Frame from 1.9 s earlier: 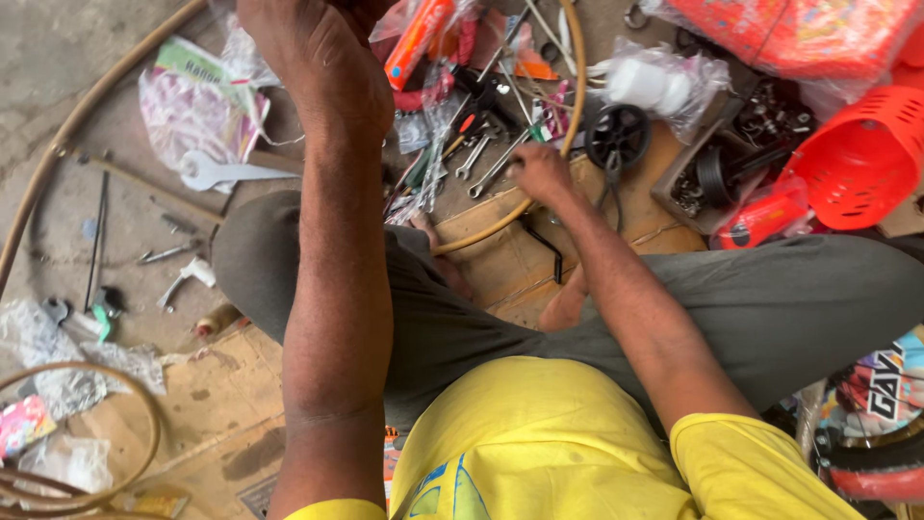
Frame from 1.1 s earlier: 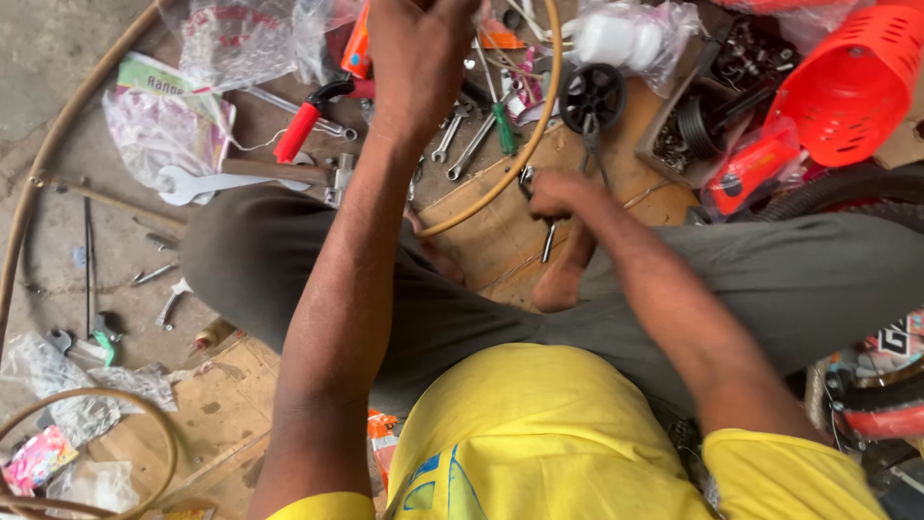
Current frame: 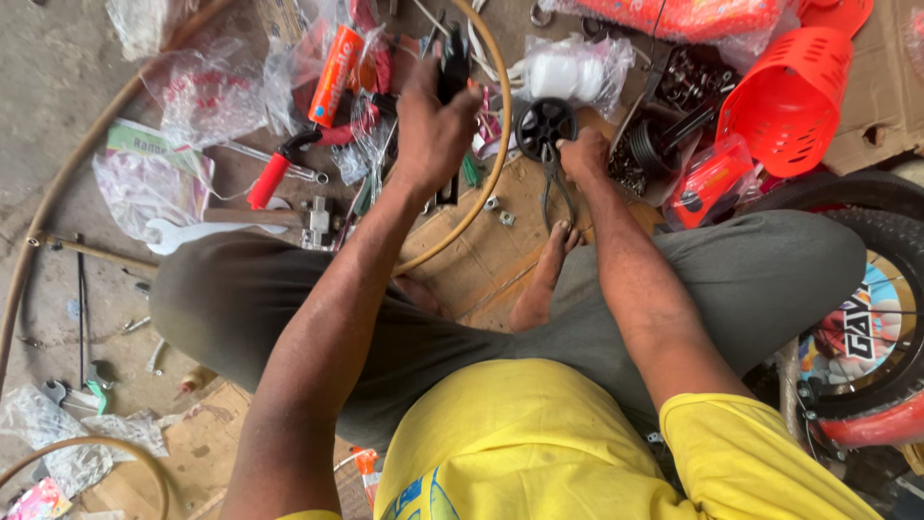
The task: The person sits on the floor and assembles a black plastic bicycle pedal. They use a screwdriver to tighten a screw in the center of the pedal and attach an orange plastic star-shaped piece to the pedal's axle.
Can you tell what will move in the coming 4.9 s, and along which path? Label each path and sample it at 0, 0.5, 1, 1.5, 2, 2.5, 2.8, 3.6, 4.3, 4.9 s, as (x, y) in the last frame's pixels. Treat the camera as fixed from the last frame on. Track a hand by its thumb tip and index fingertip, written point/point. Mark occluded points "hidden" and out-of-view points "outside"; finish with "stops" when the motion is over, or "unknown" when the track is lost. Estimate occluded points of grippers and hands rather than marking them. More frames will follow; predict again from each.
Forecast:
black plastic spoked wheel: (546, 129) (538, 110) (545, 97) (521, 83) (569, 29) (538, 41) (526, 67) (501, 49) (542, 78) (501, 71)
black metal bracket with axle: (452, 130) (457, 157) (454, 133) (471, 99) (474, 85) (490, 97) (481, 120) (459, 179) (479, 188) (467, 182)
left hand: (479, 88)/(464, 77) (482, 102)/(471, 94) (480, 102)/(475, 71) (493, 98)/(483, 68) (498, 95)/(483, 61) (507, 105)/(494, 71) (489, 122)/(489, 96) (489, 107)/(494, 106) (516, 134)/(522, 131) (496, 105)/(505, 107)
right hand: (564, 138)/(572, 143) (562, 117)/(569, 122) (569, 103)/(580, 92) (541, 73)/(530, 72) (604, 39)/(608, 17) (572, 53)/(579, 27) (520, 100)/(551, 74) (602, 60)/(579, 61) (571, 79)/(566, 36) (533, 80)/(535, 40)

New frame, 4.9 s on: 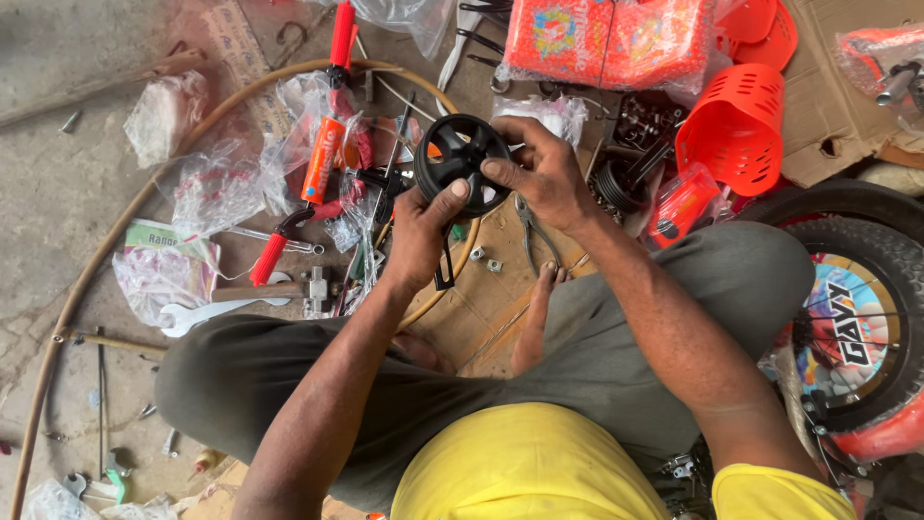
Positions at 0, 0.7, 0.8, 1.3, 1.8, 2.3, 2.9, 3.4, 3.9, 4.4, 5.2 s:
black plastic spoked wheel: (462, 165) (460, 177) (453, 177) (450, 166) (448, 162) (440, 160) (366, 146) (371, 143) (385, 151) (349, 142) (253, 157)
black metal bracket with axle: (443, 260) (437, 257) (435, 260) (430, 259) (431, 260) (419, 263) (376, 249) (376, 245) (367, 239) (358, 235) (298, 230)
left hand: (463, 190)/(474, 189) (443, 205)/(449, 187) (433, 194)/(441, 181) (441, 173)/(444, 167) (395, 153)/(438, 150) (391, 150)/(433, 158) (301, 140)/(332, 126) (305, 142)/(343, 129) (326, 142)/(350, 141) (280, 139)/(312, 126) (177, 168)/(219, 143)
right hand: (494, 167)/(494, 132) (525, 160)/(526, 154) (538, 187)/(540, 179) (540, 252)/(539, 248) (529, 258)/(533, 249) (529, 201)/(530, 192) (500, 226)/(492, 216) (500, 218)/(501, 211) (483, 175)/(480, 168) (490, 210)/(487, 208) (496, 201)/(498, 196)

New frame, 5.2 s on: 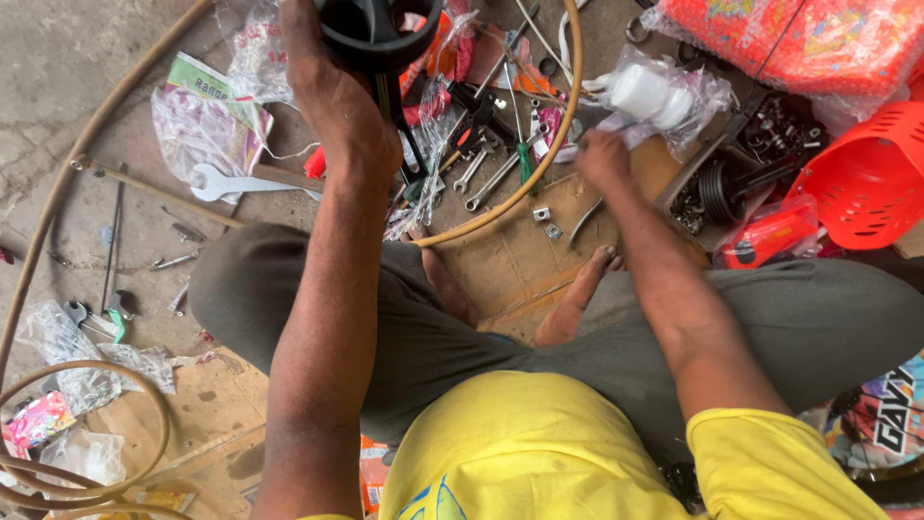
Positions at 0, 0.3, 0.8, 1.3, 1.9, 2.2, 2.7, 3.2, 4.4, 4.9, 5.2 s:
black plastic spoked wheel: (378, 22) (414, 30) (467, 92) (564, 109) (568, 110) (588, 125) (605, 124) (597, 128) (612, 173) (623, 186) (617, 185)
black metal bracket with axle: (401, 130) (427, 139) hidden hidden hidden hidden hidden hidden hidden (473, 206) (469, 207)
small silver nut: hidden hidden (596, 112) (578, 111) (577, 115) (595, 127) (609, 120) (598, 123) (614, 165) hidden hidden
left hand: (290, 6)/outside outside/(387, 5) (383, 79)/(442, 74) (535, 82)/(545, 111) (533, 95)/(544, 114) (556, 98)/(570, 108) (551, 82)/(589, 103) (526, 83)/(570, 96) (570, 123)/(586, 132) (615, 170)/(606, 112) (610, 162)/(598, 113)
right hand: (579, 153)/(583, 148) (557, 133)/(555, 129) (615, 111)/(610, 96) (586, 114)/(589, 101) (580, 125)/(588, 107) (652, 108)/(641, 107) (594, 236)/(596, 228) (624, 191)/(631, 180) (695, 178)/(712, 163) (652, 185)/(661, 170) (641, 187)/(647, 174)

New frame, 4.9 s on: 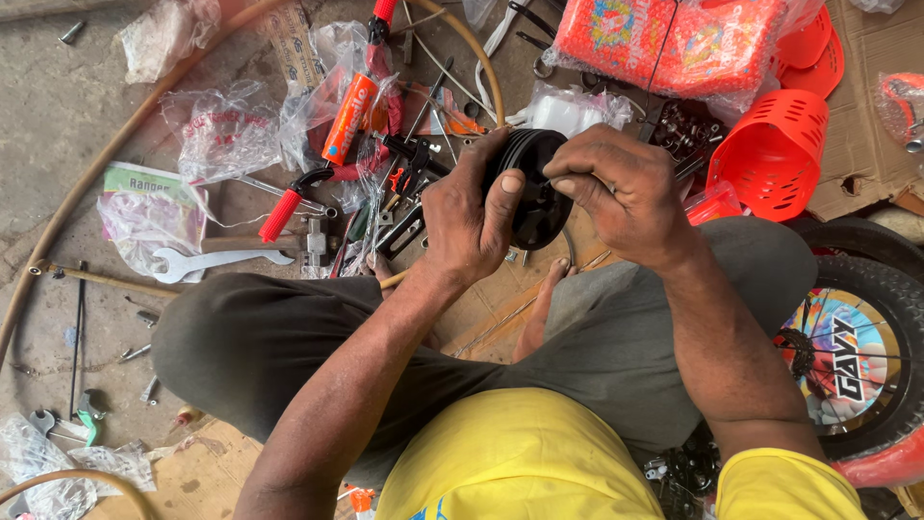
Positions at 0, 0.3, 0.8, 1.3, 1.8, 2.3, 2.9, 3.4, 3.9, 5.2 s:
black plastic spoked wheel: (528, 188) (524, 188) (520, 189) (517, 189) (523, 201) (527, 186) (503, 160) (517, 174) (508, 173) (404, 152)
black metal bracket with axle: (403, 231) (401, 233) (396, 234) (396, 235) (400, 232) (403, 232) (380, 205) hidden hidden (404, 219)
small silver nut: hidden hidden hidden hidden (532, 198) (531, 181) (525, 177) (519, 174) (513, 171) (406, 152)
left hand: (514, 174)/(500, 130) (509, 169)/(495, 132) (508, 164)/(493, 131) (498, 155)/(489, 133) (506, 162)/(500, 148) (506, 148)/(487, 132) (490, 142)/(473, 104) (497, 182)/(495, 121) (502, 175)/(486, 120) (389, 150)/(380, 140)
right hand: (552, 182)/(554, 167) (545, 186)/(546, 174) (539, 177)/(539, 169) (527, 178)/(521, 164) (536, 188)/(521, 171) (547, 172)/(534, 164) (534, 140)/(531, 109) (537, 131)/(533, 106) (545, 116)/(532, 110) (457, 170)/(464, 171)

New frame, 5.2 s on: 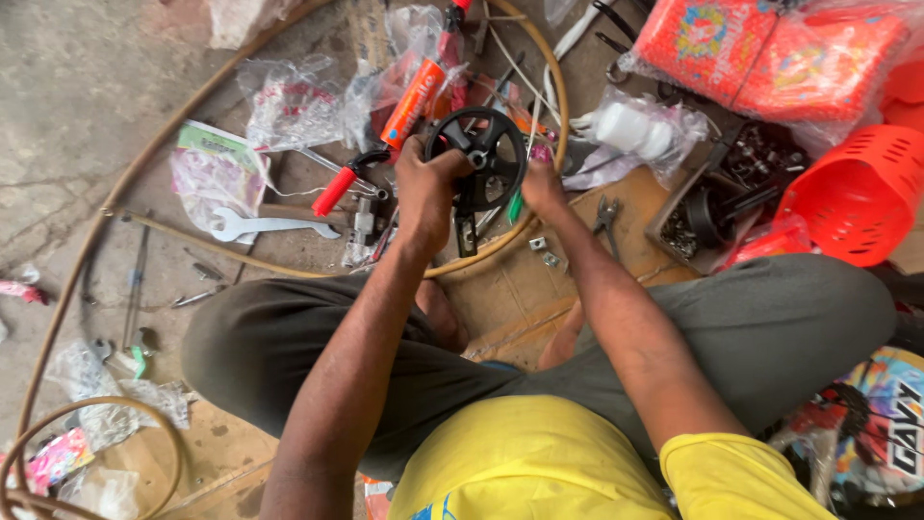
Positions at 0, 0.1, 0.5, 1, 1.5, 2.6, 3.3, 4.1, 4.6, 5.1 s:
black plastic spoked wheel: (476, 159) (482, 168) (518, 180) (494, 176) (469, 169) (582, 261) (584, 266) (577, 255) (571, 248) (581, 260)
black metal bracket with axle: (465, 228) (465, 236) (485, 248) (472, 242) (463, 242) (537, 337) (537, 341) (533, 335) (528, 337) (522, 352)
green-handled screwdriver: (527, 166) (548, 156) (581, 172) (565, 157) (563, 217) (729, 367) (702, 364) (717, 347) (657, 345) (709, 369)
small silver nut: (478, 159) (482, 168) (520, 182) (496, 178) (469, 171) (582, 263) (584, 266) (577, 255) (570, 248) (581, 260)
left hand: (462, 156)/(453, 142) (463, 157)/(459, 146) (509, 181)/(492, 153) (482, 183)/(460, 147) (456, 174)/(444, 147) (574, 265)/(560, 223) (579, 270)/(567, 229) (567, 256)/(569, 218) (560, 251)/(556, 215) (569, 263)/(556, 224)
right hand: (515, 171)/(522, 173) (535, 160)/(536, 166) (579, 172)/(562, 169) (540, 174)/(533, 161) (600, 268)/(589, 225) (775, 419)/(793, 391) (739, 415)/(750, 382) (762, 403)/(762, 359) (687, 409)/(700, 370) (743, 433)/(750, 387)

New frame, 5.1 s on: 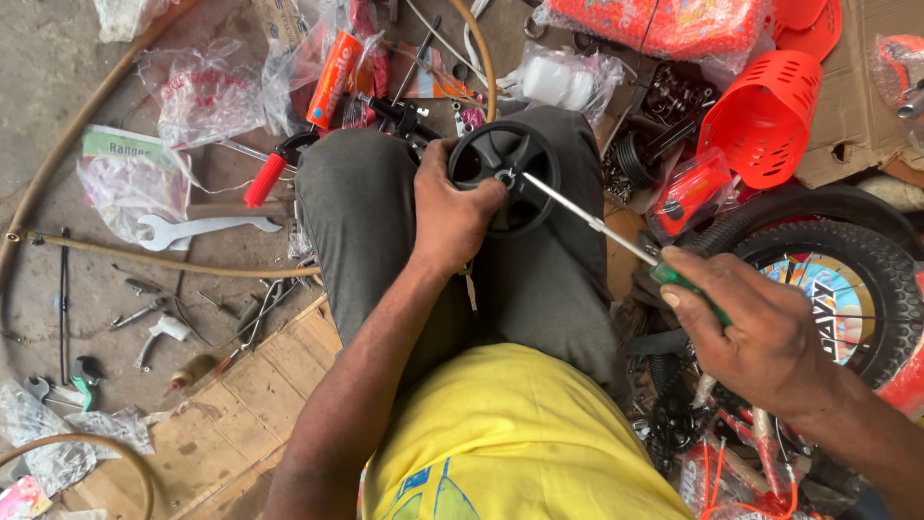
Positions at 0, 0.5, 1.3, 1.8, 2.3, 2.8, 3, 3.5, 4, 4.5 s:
green-handled screwdriver: (630, 247) (602, 259) (594, 254) (576, 258) (619, 202) (593, 252) (601, 247) (623, 186) (622, 200) (636, 171)
right hand: (668, 296)/(666, 253) (641, 322)/(633, 267) (614, 319)/(618, 255) (592, 334)/(600, 270) (670, 247)/(657, 196) (626, 308)/(623, 259) (639, 306)/(626, 250) (696, 206)/(651, 176) (689, 234)/(662, 192) (710, 177)/(664, 148)

